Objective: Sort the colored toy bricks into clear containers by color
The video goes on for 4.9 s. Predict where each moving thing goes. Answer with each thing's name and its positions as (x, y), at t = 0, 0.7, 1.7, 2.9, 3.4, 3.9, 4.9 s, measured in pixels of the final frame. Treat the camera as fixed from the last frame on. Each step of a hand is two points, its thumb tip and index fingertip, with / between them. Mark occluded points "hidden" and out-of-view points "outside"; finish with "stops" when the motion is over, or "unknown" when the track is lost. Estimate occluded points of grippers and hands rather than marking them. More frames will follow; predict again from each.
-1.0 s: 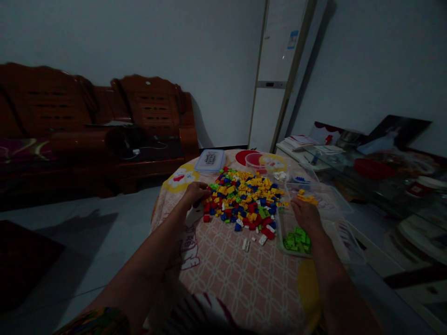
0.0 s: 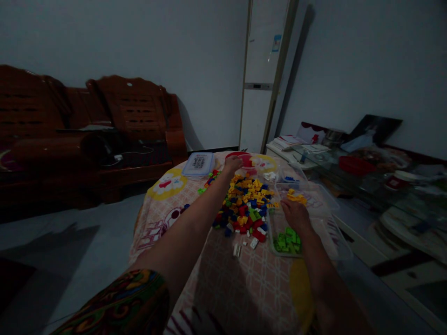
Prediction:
left hand: (245, 161)/(245, 158) (244, 213)/(244, 210) (250, 168)/(250, 162) (246, 187)/(246, 188) unknown

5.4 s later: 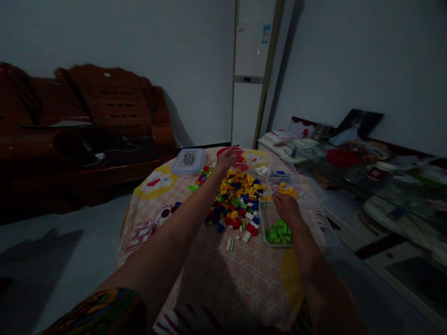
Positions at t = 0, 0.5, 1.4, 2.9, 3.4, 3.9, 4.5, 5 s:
red brick: hidden hidden hidden (237, 185) (238, 159) hidden hidden hidden
left hand: (238, 157)/(237, 151) (238, 219)/(240, 212) (232, 212)/(234, 208) (238, 190)/(239, 187) (239, 167)/(239, 160) (241, 204)/(245, 199) (240, 192)/(242, 191) (238, 155)/(238, 150)

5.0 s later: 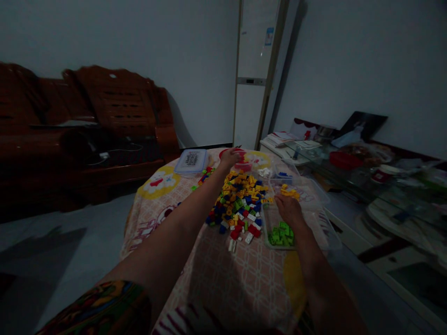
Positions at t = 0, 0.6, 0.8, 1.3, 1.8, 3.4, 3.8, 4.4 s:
large red brick: (254, 231) (255, 230) (256, 229) (245, 205) hidden hidden hidden hidden
red brick: hidden hidden hidden hidden hidden (232, 202) (239, 159) hidden
left hand: (240, 157)/(241, 151) (258, 228)/(257, 221) (259, 236)/(261, 223) (248, 198)/(249, 203) (238, 153)/(239, 148) (235, 201)/(237, 197) (242, 163)/(242, 156) (241, 217)/(245, 217)

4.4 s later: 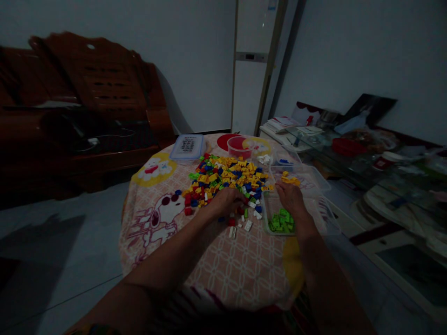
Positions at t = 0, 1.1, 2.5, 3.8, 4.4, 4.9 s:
white brick: hidden hidden hidden hidden (254, 186) (261, 158)
left hand: (240, 205)/(244, 205) (259, 157)/(262, 147) (254, 190)/(253, 189) (258, 214)/(260, 208) (259, 181)/(254, 187) (262, 161)/(259, 157)

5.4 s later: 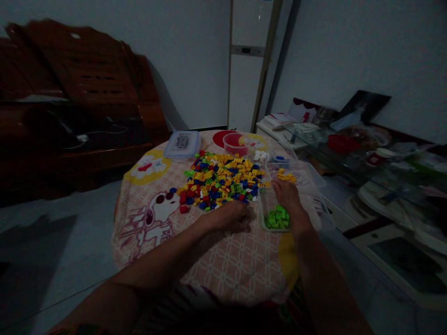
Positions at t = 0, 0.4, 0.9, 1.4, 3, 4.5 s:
white brick: (248, 215) (251, 209) (261, 154) hidden hidden hidden
wide white brick: (228, 229) (228, 229) (228, 229) (228, 229) (263, 149) hidden
left hand: (248, 228)/(247, 225) (255, 214)/(249, 216) (261, 152)/(259, 152) (238, 195)/(240, 195) (264, 152)/(266, 143) (190, 166)/(192, 161)
right hand: (274, 183)/(270, 186) (273, 183)/(270, 184) (273, 183)/(270, 186) (273, 183)/(270, 185) (273, 183)/(269, 183) (245, 192)/(242, 189)

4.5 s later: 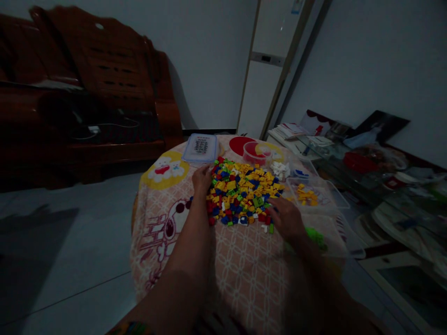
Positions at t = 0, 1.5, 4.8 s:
right hand: (270, 208)/(264, 203) (277, 186)/(272, 183) (300, 168)/(295, 160)

